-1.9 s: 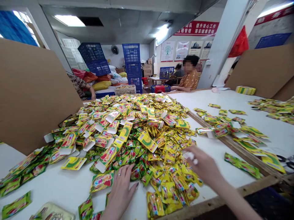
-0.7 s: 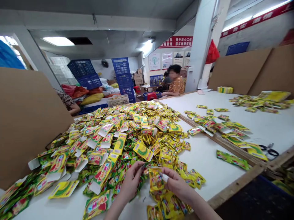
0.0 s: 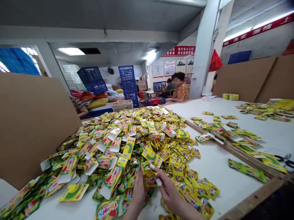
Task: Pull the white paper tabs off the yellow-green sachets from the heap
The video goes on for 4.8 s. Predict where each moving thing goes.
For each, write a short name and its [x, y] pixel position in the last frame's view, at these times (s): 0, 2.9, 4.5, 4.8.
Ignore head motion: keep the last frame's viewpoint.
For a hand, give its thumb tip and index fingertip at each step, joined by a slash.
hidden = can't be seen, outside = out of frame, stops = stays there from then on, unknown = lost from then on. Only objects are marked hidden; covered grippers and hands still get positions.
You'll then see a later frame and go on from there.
yellow-green small carton: hidden hidden [177, 185] [216, 142]
bunch of green and yellow sachets: [149, 176] [166, 178] hidden hidden
right hand: [157, 181]/[152, 173] [173, 183]/[166, 178] [191, 184]/[187, 184] [199, 157]/[192, 151]

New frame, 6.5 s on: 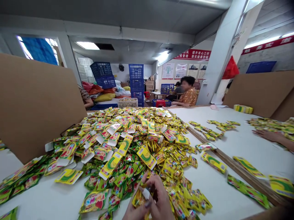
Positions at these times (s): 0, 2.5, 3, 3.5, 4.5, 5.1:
yellow carton with red print: hidden hidden hidden [183, 181] [229, 147] [229, 147]
bunch of yellow sachets: hidden hidden hidden hidden [141, 192] [148, 207]

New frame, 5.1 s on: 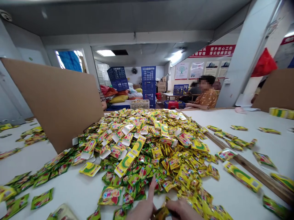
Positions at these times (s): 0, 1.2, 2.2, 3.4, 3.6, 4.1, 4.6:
yellow-green small carton: [125, 164] [146, 195] outside [255, 153] stops
yellow-green small carton: [138, 145] [138, 145] [138, 145] [138, 145] [138, 145] [138, 145] [140, 152]
bunch of yellow sachets: [162, 213] [179, 187] [166, 214] hidden hidden hidden hidden
bunch of green and yellow sachets: hidden hidden hidden [164, 183] [160, 195] [169, 205] [187, 193]
left hand: [159, 214]/[151, 178] [154, 195]/[154, 185] outside/[173, 203] [153, 177]/[155, 185] [154, 185]/[160, 192] [170, 218]/[161, 174] [143, 155]/[142, 153]
right hand: [174, 217]/[166, 219] [178, 189]/[176, 186] [180, 217]/[165, 213] [181, 192]/[171, 185] [177, 206]/[165, 206] [172, 210]/[167, 204] [184, 189]/[186, 191]

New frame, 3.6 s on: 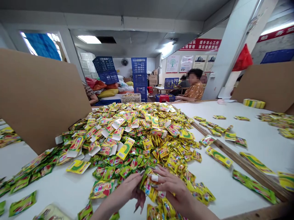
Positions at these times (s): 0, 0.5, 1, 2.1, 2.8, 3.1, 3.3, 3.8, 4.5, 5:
yellow-green small carton: [125, 149] [125, 149] [131, 145] [153, 206] [155, 213] [155, 215] [155, 214] [201, 158] [242, 138] [242, 138]
bunch of green and yellow sachets: [149, 182] [158, 189] [174, 177] [158, 197] [157, 202] [158, 202] hidden hidden hidden hidden
left hand: [144, 174]/[150, 180] [159, 200]/[151, 164] [133, 148]/[132, 146] [170, 214]/[171, 197] [169, 216]/[172, 212] [168, 212]/[171, 216] outside/[171, 212] [131, 192]/[135, 178] [138, 187]/[141, 185] [151, 172]/[150, 175]
right hand: [164, 189]/[154, 191] [160, 194]/[156, 189] [172, 174]/[174, 175] [168, 197]/[163, 201] [165, 207]/[159, 201] [171, 207]/[161, 202] [166, 206]/[161, 213] [212, 165]/[207, 161] [164, 168]/[160, 162] [174, 175]/[175, 173]

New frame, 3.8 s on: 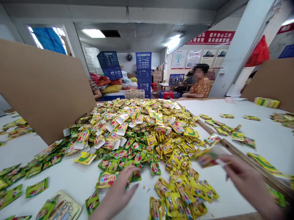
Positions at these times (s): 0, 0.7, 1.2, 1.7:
yellow-green small carton: [208, 156] [256, 138] stops
left hand: [135, 186]/[140, 173] [143, 181]/[145, 179] [155, 168]/[154, 171] [154, 173]/[150, 173]
right hand: [219, 164]/[214, 160] [168, 164]/[164, 158] [178, 172]/[179, 170] [159, 177]/[157, 173]

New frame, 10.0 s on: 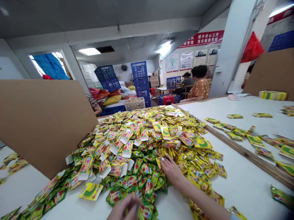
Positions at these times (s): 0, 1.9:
left hand: [141, 190]/[143, 182] [151, 218]/[150, 205]
right hand: [164, 167]/[158, 161] [158, 191]/[155, 187]

